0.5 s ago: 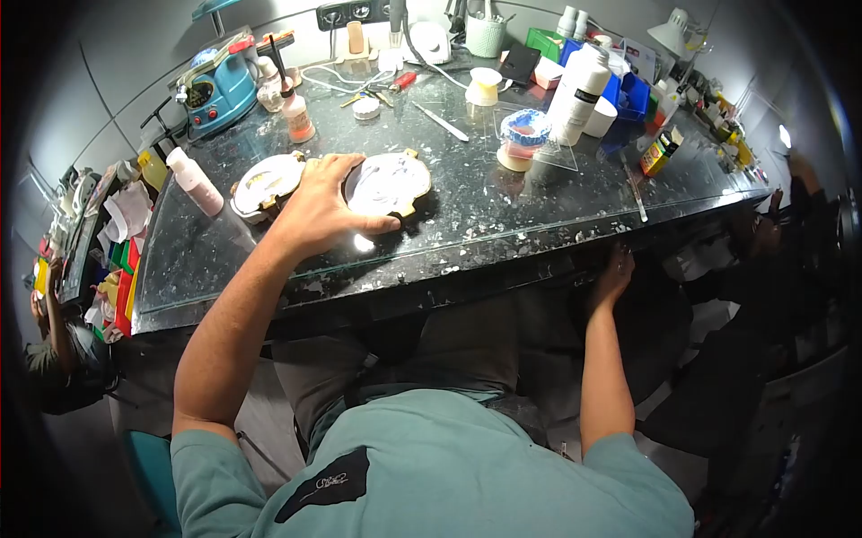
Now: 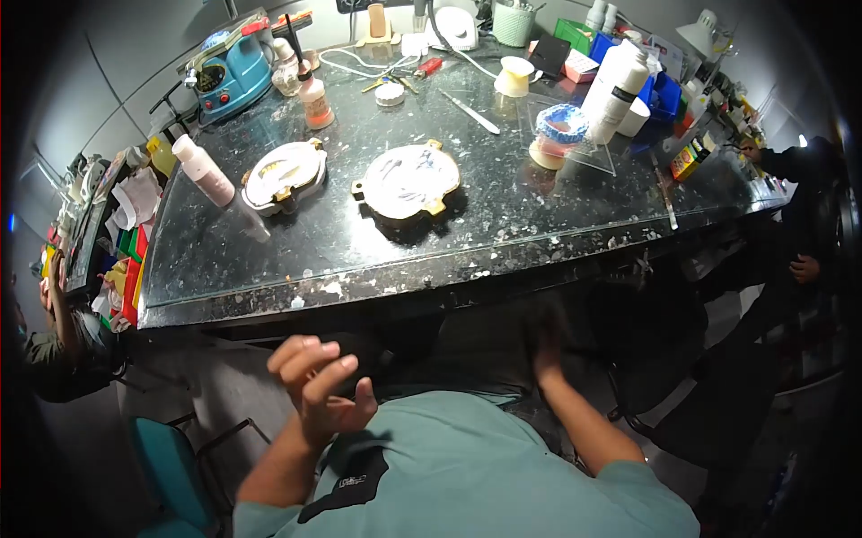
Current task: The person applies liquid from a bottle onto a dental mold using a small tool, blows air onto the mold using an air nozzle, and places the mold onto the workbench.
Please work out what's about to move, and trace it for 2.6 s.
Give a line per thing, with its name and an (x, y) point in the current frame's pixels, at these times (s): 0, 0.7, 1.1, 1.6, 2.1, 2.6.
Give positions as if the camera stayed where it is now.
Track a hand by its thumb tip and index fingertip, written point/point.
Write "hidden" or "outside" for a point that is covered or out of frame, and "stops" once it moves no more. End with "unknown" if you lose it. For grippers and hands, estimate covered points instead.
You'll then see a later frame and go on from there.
left hand: (360, 371)/(344, 351) (363, 384)/(346, 343) (378, 411)/(379, 395) (137, 302)/(142, 238) (229, 269)/(197, 251) (249, 259)/(207, 234)
right hand: (528, 331)/(546, 309) (430, 367)/(426, 359) (430, 393)/(437, 382) (553, 272)/(570, 287) (510, 222)/(524, 235) (475, 233)/(503, 192)

